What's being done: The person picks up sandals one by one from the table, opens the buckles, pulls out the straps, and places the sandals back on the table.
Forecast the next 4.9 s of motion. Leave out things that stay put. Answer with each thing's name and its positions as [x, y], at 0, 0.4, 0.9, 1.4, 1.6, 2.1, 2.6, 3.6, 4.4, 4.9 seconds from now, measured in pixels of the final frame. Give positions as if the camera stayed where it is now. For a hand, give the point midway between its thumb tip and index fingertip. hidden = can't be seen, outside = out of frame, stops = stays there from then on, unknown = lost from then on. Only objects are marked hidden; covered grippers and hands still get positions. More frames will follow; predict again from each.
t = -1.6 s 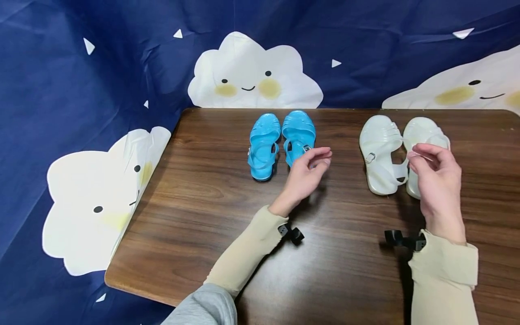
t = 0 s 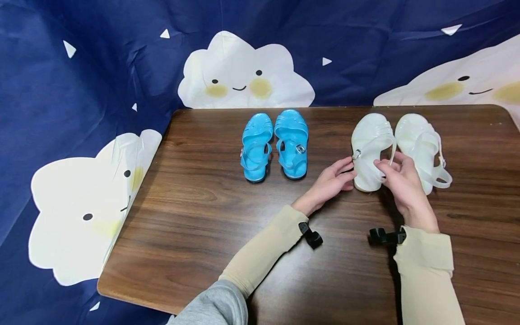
white jelly sandal: [371, 153] [370, 153] [366, 156] [360, 160] [359, 162] [354, 167] [347, 172] [338, 192] [336, 198] [335, 198]
left hand: [361, 165] [358, 165] [352, 163] [352, 162] [351, 163] [351, 174] [344, 181] [332, 207] [325, 212] [324, 213]
right hand: [390, 156] [389, 156] [386, 158] [380, 160] [378, 161] [374, 165] [367, 168] [356, 192] [356, 196] [351, 189]

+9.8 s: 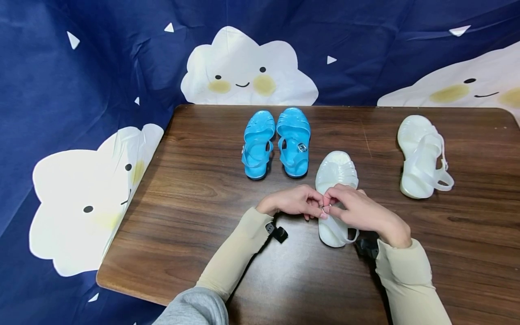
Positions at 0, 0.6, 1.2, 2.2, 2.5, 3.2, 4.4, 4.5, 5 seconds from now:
left hand: [330, 216] [330, 216] [332, 212] [329, 214] [329, 215] [330, 215] [334, 208] stops

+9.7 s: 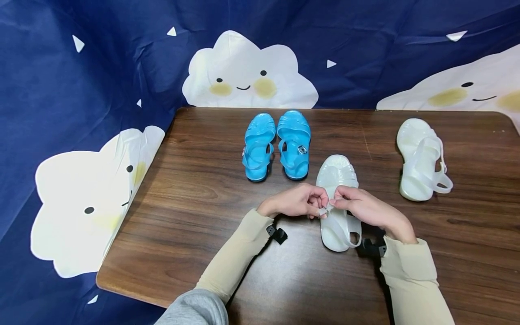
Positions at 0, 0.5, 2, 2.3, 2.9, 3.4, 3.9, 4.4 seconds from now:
right hand: [342, 204] [343, 200] [355, 187] [354, 188] [343, 189] [339, 200] [338, 199] [343, 192]

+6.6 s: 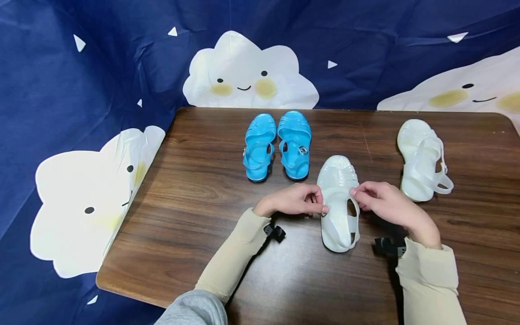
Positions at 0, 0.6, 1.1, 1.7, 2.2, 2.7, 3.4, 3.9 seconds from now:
white jelly sandal: [338, 202] [338, 203] [339, 203] [341, 193] [345, 179] [346, 169] [347, 169] [346, 163]
left hand: [328, 209] [329, 207] [331, 205] [334, 197] [339, 189] stops
right hand: [357, 194] [353, 207] [352, 209] [354, 200] [359, 185] [365, 176] [364, 186] [363, 182]

